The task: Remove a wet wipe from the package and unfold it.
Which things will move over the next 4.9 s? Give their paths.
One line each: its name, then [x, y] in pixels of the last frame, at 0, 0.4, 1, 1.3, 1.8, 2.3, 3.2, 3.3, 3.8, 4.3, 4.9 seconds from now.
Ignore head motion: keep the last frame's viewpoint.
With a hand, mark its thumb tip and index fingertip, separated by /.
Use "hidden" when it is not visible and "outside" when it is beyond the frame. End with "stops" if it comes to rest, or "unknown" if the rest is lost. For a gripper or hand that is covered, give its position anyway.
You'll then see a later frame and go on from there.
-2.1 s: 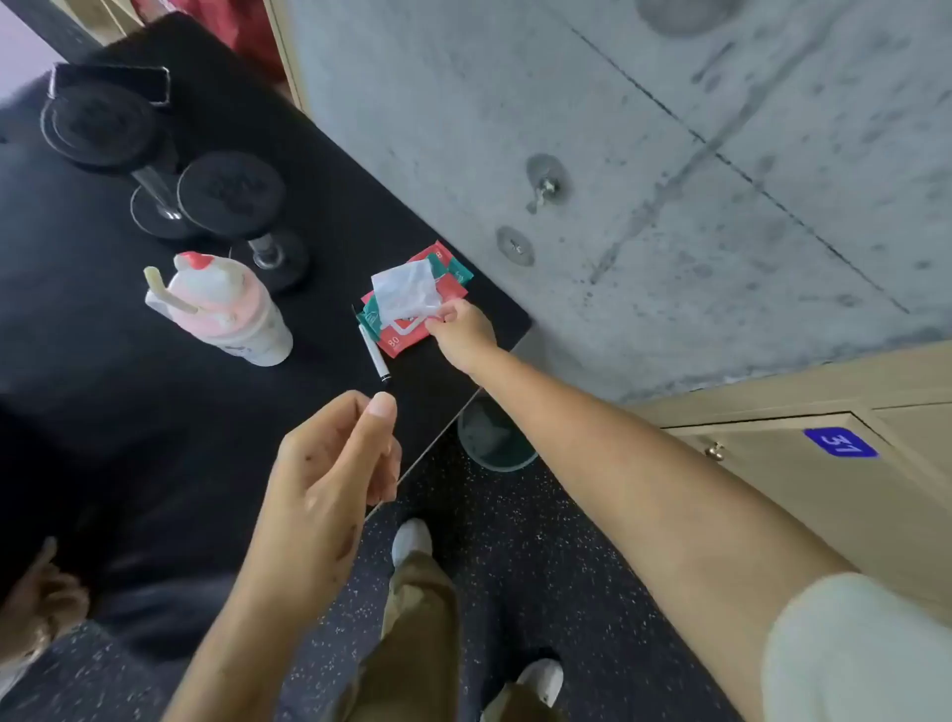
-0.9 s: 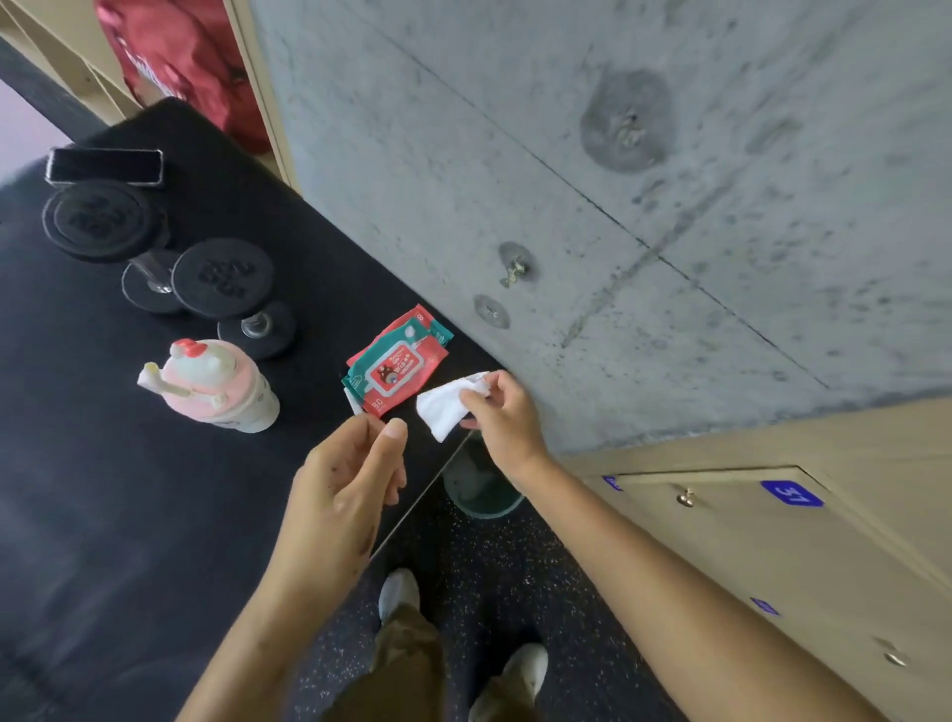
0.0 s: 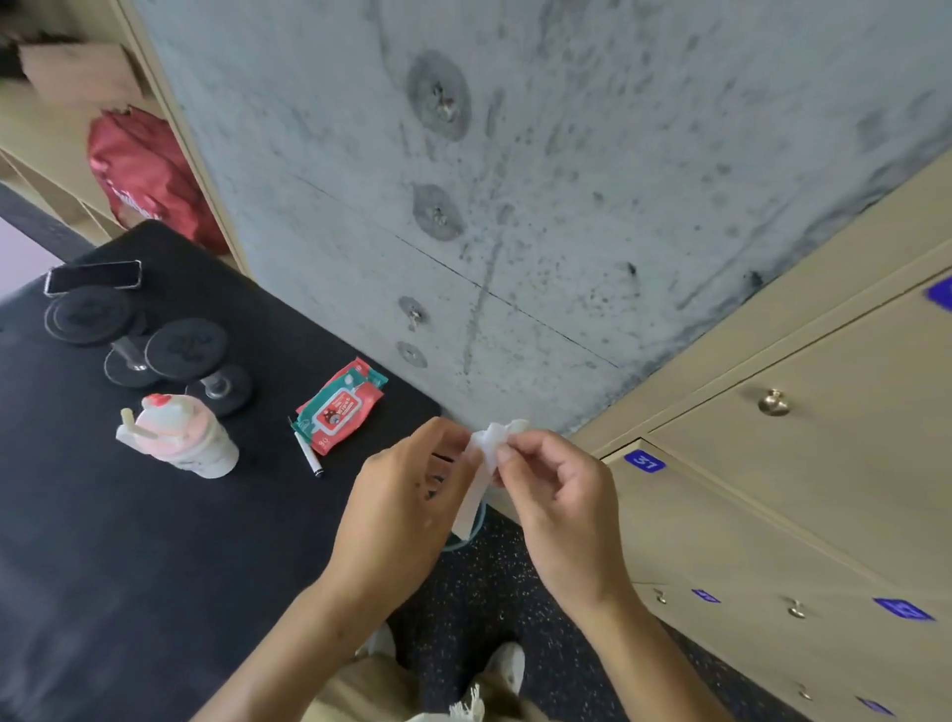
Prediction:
white wet wipe: [482, 469] [506, 481] [532, 480] [533, 478] [506, 483] [499, 484] [484, 439] [487, 444] [516, 476] [479, 462] [457, 447]
small torn piece of white wet wipe: hidden hidden hidden hidden hidden hidden hidden hidden [330, 414] [349, 396] [349, 401]
left hand: [482, 450]/[484, 450] [505, 446]/[513, 450] [511, 437]/[517, 453] [488, 431]/[500, 446] [491, 432]/[497, 470] [489, 450]/[491, 439] [382, 379]/[378, 402] [378, 388]/[365, 402] [310, 368]/[313, 365] [318, 369]/[329, 367] [340, 375]/[343, 377]
right hand: [502, 451]/[492, 462] [514, 453]/[517, 464] [555, 448]/[557, 462] [596, 437]/[586, 448] [584, 428]/[567, 434] [589, 414]/[569, 426] [571, 420]/[549, 407] [570, 420]/[547, 413] [568, 434]/[567, 454] [534, 424]/[517, 415] [503, 421]/[485, 415]

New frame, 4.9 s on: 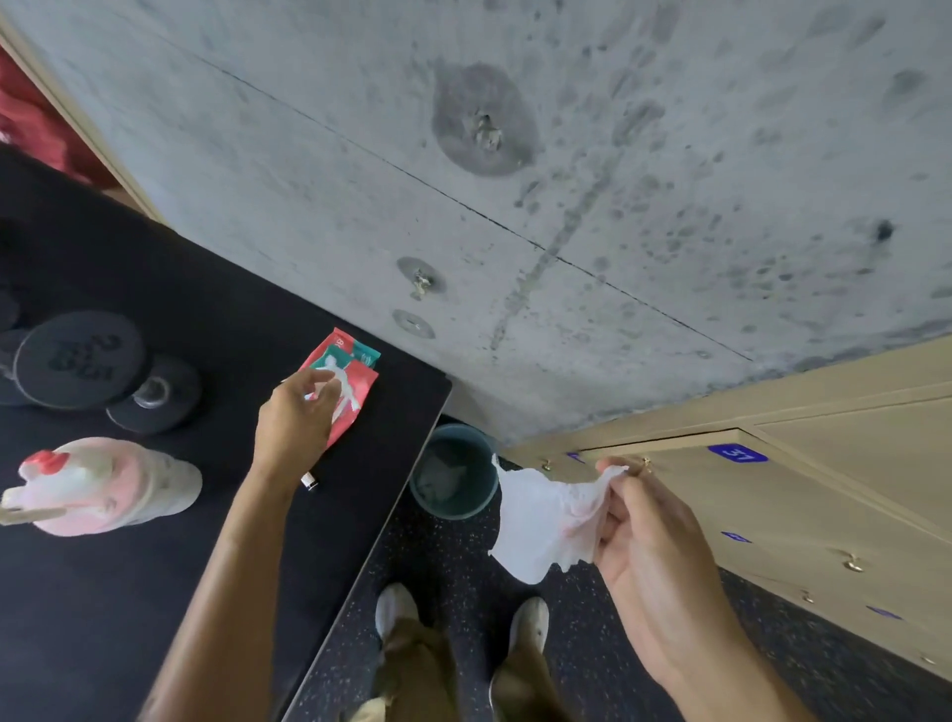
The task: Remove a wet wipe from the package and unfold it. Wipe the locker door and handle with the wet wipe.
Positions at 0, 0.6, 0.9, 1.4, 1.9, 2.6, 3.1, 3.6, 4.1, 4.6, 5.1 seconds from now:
white wet wipe: [547, 518] [542, 514] [582, 534] [889, 627] outside outside outside hidden hidden hidden hidden
small torn piece of white wet wipe: [341, 392] [328, 423] [327, 429] [327, 429] [327, 429] [327, 429] [327, 429] hidden hidden hidden hidden
left hand: [330, 379]/[333, 376] [318, 441]/[323, 447] [435, 449]/[436, 439] [794, 578]/[782, 547] outside unknown
right hand: [612, 470]/[589, 466] [600, 461]/[579, 454] [639, 477]/[618, 473] outside outside unknown

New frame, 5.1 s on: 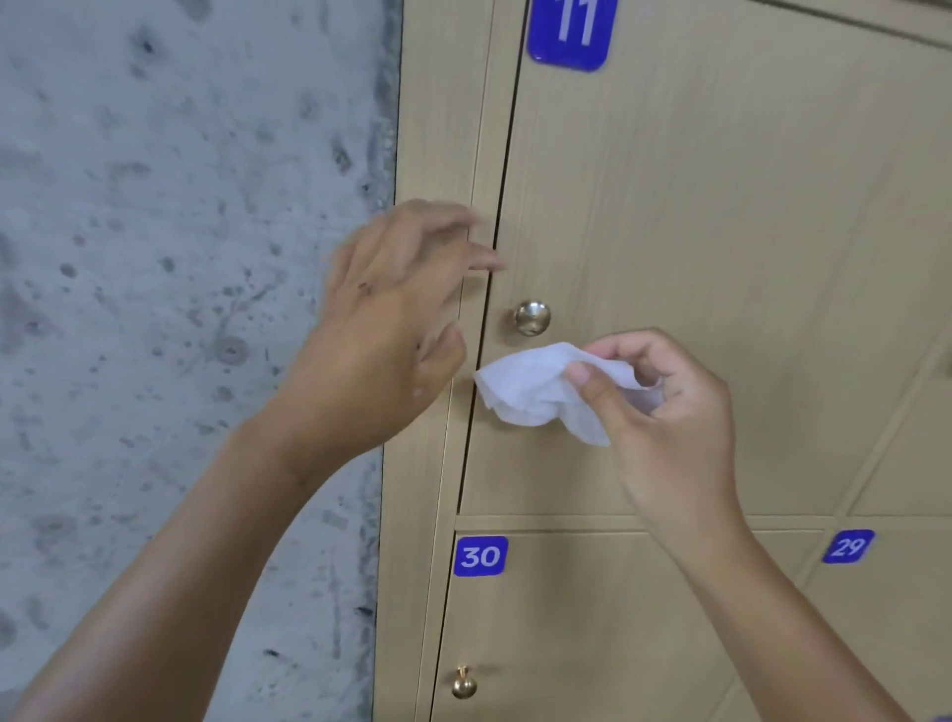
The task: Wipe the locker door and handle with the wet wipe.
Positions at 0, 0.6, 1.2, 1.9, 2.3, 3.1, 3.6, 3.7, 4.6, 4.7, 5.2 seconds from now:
white wet wipe: [553, 387] [506, 355] [527, 348] [524, 348] [503, 356] [484, 309] [503, 294] [496, 302] [562, 302] [573, 304] [579, 235]
left hand: [441, 331]/[486, 266] [470, 292]/[450, 177] [468, 296]/[449, 178] [462, 305]/[449, 181] [459, 306]/[447, 184] [457, 305]/[447, 184] [459, 307]/[447, 184] [458, 306]/[448, 186] [457, 307]/[447, 186] [456, 305]/[446, 184] [462, 212]/[446, 102]
right hand: [574, 365]/[583, 367] [522, 326]/[551, 339] [549, 314]/[530, 300] [547, 318]/[531, 300] [518, 314]/[524, 299] [521, 271]/[538, 298] [557, 272]/[555, 287] [540, 275]/[546, 291] [601, 270]/[599, 296] [618, 273]/[609, 302] [610, 212]/[617, 231]

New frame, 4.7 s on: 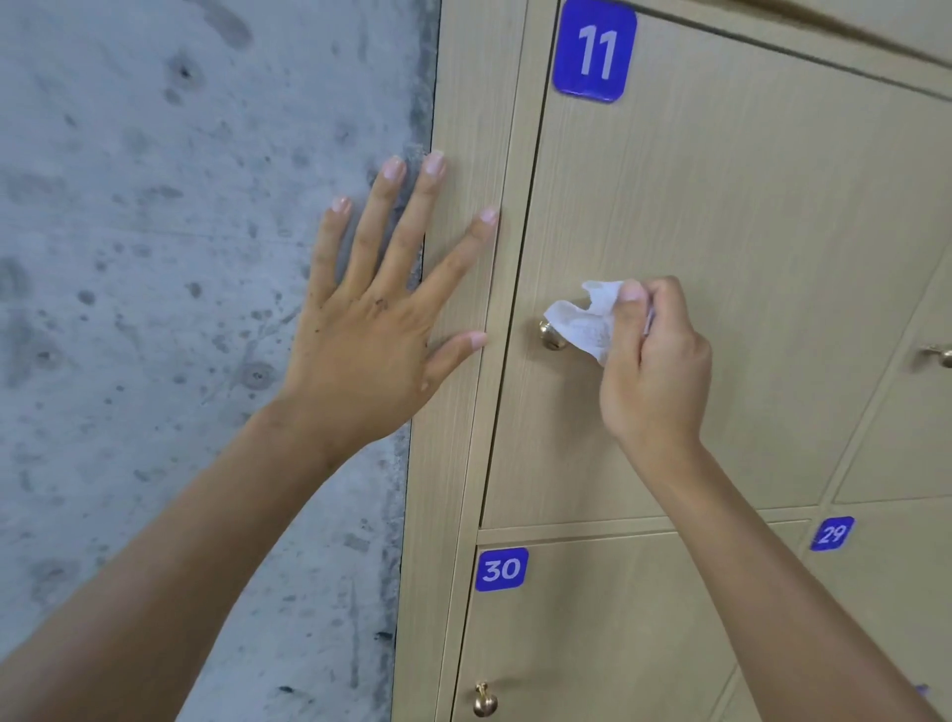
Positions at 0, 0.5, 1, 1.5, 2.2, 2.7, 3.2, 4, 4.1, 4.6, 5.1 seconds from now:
white wet wipe: [592, 319] [604, 254] [662, 20] outside outside outside outside outside outside outside outside
left hand: [486, 323]/[478, 208] [495, 234]/[479, 130] outside outside outside outside outside outside outside outside outside
right hand: [637, 288]/[625, 316] [634, 233]/[640, 250] outside outside outside outside outside outside outside outside outside

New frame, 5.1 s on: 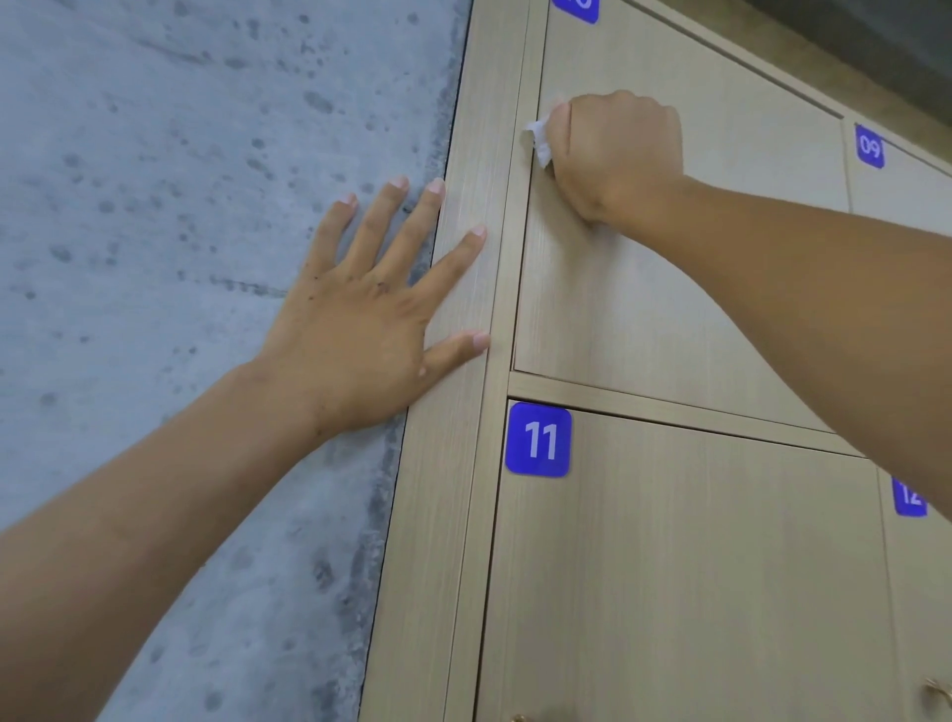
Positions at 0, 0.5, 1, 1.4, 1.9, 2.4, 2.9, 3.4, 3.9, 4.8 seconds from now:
white wet wipe: [540, 141] [567, 196] [595, 252] [603, 514] outside outside outside outside outside outside
left hand: [486, 327]/[470, 221] [486, 323]/[472, 220] [492, 401]/[477, 290] [482, 615]/[480, 477] outside outside outside stops
right hand: [564, 122]/[571, 147] [623, 145]/[609, 155] [631, 225]/[629, 267] [628, 496]/[645, 535] outside outside outside outside outside outside

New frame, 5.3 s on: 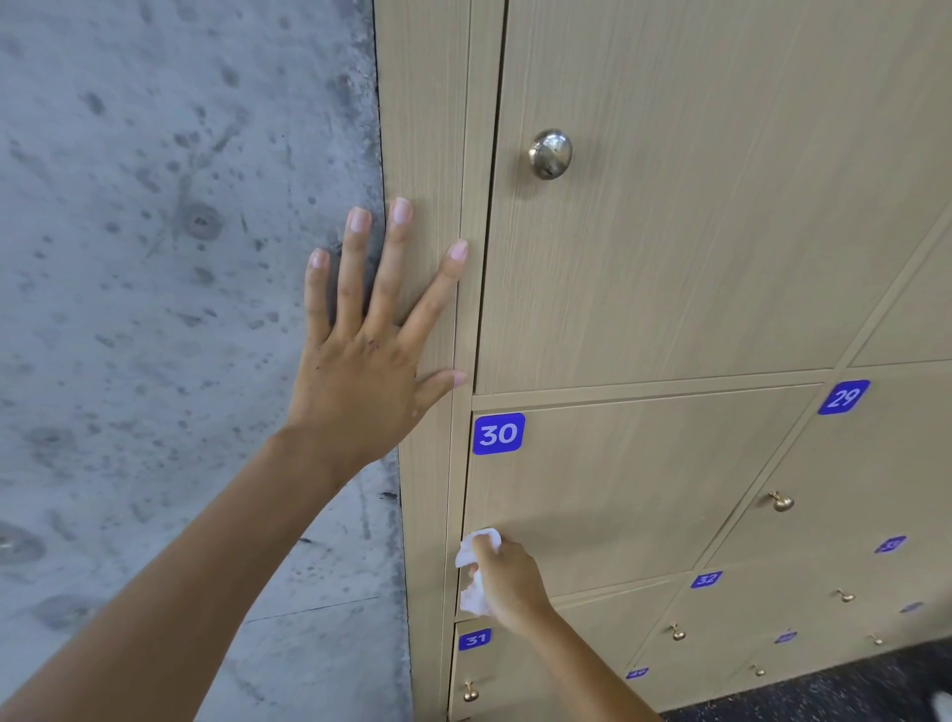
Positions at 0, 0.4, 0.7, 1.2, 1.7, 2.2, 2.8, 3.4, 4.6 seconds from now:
white wet wipe: [476, 567] [481, 568] [480, 568] [477, 573] [523, 563] [559, 543] [718, 530] [801, 517] [800, 519]
left hand: [467, 364]/[450, 246] [469, 361]/[449, 245] [466, 362]/[449, 244] [465, 364]/[449, 243] [464, 361]/[448, 242] [530, 376]/[496, 270] [692, 423]/[708, 336] [743, 424]/[746, 331] [743, 418]/[748, 330]
right hand: [474, 559]/[460, 566] [479, 562]/[483, 568] [479, 561]/[463, 573] [455, 578]/[464, 581] [508, 554]/[502, 548] [534, 533]/[541, 552] [719, 525]/[732, 537] [829, 534]/[807, 502] [814, 525]/[791, 506]

